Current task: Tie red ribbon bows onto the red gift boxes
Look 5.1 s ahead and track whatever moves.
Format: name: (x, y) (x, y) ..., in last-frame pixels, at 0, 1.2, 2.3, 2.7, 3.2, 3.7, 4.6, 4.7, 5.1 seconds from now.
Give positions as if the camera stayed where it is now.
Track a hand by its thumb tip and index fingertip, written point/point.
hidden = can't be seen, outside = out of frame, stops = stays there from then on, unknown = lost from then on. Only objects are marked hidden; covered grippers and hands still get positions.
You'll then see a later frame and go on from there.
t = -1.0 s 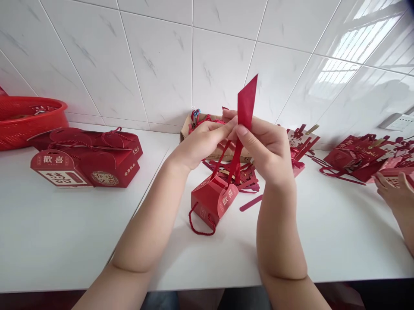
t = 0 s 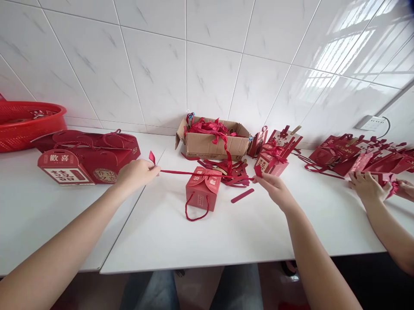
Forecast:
red satin ribbon: (204, 175) (205, 179) (204, 182) (205, 183) (205, 182) (213, 185) (214, 177) (216, 177) (211, 176)
left hand: (158, 170)/(155, 179) (200, 180)/(203, 179) (194, 180)/(191, 185) (192, 181)/(190, 186) (193, 181)/(197, 178) (201, 187)/(208, 185) (216, 171)/(212, 174) (216, 170)/(215, 173) (214, 167)/(217, 161)
right hand: (256, 176)/(253, 183) (212, 183)/(212, 179) (216, 181)/(217, 185) (216, 182)/(218, 186) (216, 181)/(218, 181) (224, 183)/(227, 193) (215, 180)/(216, 177) (213, 178)/(215, 177) (208, 178)/(208, 179)

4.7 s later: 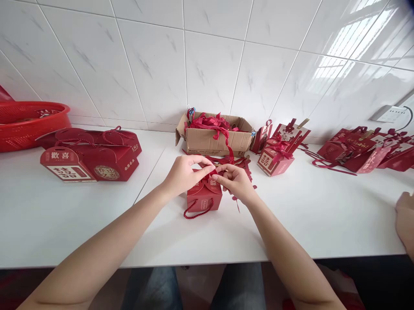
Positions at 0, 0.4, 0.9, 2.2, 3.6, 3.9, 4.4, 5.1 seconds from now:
small red gift box with cord handle: (204, 192) (204, 192) (204, 193) (207, 196) (204, 197) (204, 196) (203, 197) (197, 200)
red satin ribbon: (214, 174) (209, 173) (209, 170) (206, 173) (204, 178) (205, 177) (205, 177) (204, 182)
left hand: (214, 167)/(213, 170) (212, 164)/(215, 157) (209, 161)/(216, 154) (203, 174)/(210, 164) (206, 180)/(204, 178) (204, 181)/(203, 179) (203, 181)/(201, 177) (202, 180)/(203, 181)
right hand: (211, 176)/(214, 175) (206, 175)/(207, 176) (212, 171)/(206, 169) (210, 179)/(205, 179) (206, 177)/(207, 179) (208, 179)/(207, 181) (206, 181)/(204, 187) (204, 188)/(200, 183)

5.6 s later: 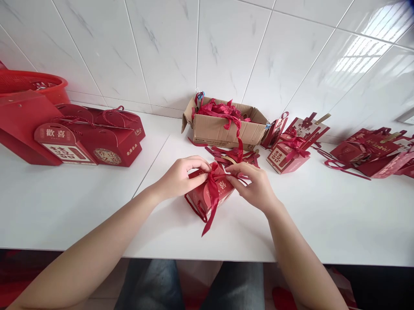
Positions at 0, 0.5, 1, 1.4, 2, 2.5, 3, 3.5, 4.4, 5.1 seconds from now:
small red gift box with cord handle: (208, 191) (214, 194) stops
red satin ribbon: (212, 177) (215, 181) (215, 180) (214, 180) (214, 184) (213, 185) (216, 185) (214, 184) (213, 179) (210, 178)
left hand: (207, 175)/(210, 176) (210, 179)/(218, 180) (209, 176)/(215, 175) (204, 175)/(214, 171) (210, 175)/(213, 167) (204, 180)/(214, 172) (210, 183)/(211, 182) (204, 180)/(207, 182) (208, 179)/(216, 177) (202, 173)/(210, 169)
right hand: (229, 178)/(226, 173) (232, 179)/(226, 179) (231, 180)/(216, 180) (236, 181)/(217, 178) (229, 184)/(215, 184) (230, 188)/(218, 182) (229, 187)/(219, 180) (232, 185)/(218, 179) (230, 185)/(218, 187) (235, 185)/(215, 184)

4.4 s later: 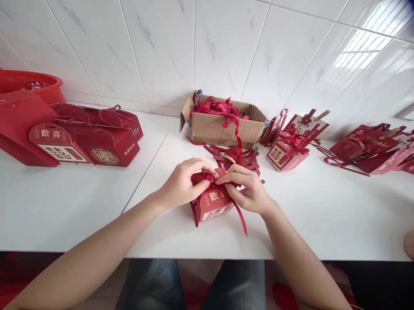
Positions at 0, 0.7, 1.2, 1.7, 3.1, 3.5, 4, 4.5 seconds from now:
red satin ribbon: (211, 178) (209, 177) (208, 177) (208, 177) (212, 180) (214, 181) (222, 180) (225, 182)
left hand: (207, 178)/(214, 177) (201, 173)/(208, 168) (195, 170)/(204, 168) (194, 170)/(200, 165) (207, 171)/(213, 171) (202, 172)/(216, 166) (218, 182)/(218, 183) (217, 185)/(217, 186)
right hand: (229, 184)/(217, 187) (234, 184)/(213, 183) (236, 183)/(215, 182) (234, 184)/(213, 180) (224, 173)/(215, 184) (237, 159)/(225, 167) (231, 171)/(230, 164) (236, 169)/(235, 161)

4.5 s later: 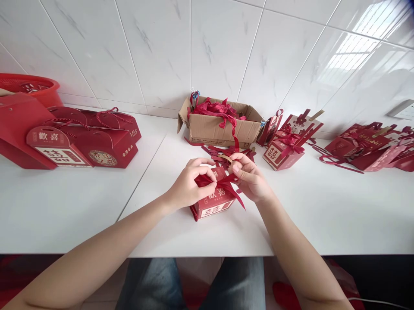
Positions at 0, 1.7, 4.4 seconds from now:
small red gift box with cord handle: (213, 195) (266, 152) (272, 146)
red satin ribbon: (222, 181) (278, 141) (277, 136)
tall flat red gift box with flap: (20, 132) (20, 132) (122, 130)
left hand: (215, 184)/(214, 185) (210, 175)/(201, 180) (125, 132)/(118, 137)
right hand: (233, 168)/(231, 160) (263, 149)/(295, 143) (254, 157)/(252, 156)

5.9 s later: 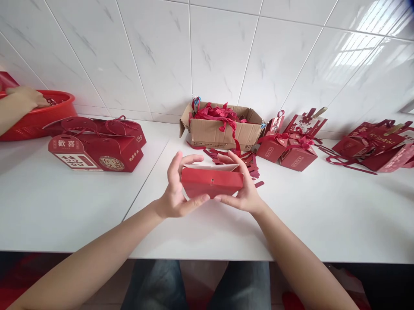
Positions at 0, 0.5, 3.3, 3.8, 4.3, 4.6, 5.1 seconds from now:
tall flat red gift box with flap: (212, 181) (215, 194) hidden (214, 202) (209, 193) (208, 189) (211, 179)
left hand: (209, 199)/(184, 155) (200, 235)/(193, 215) unknown
right hand: (215, 201)/(228, 153) (206, 226)/(246, 163) unknown

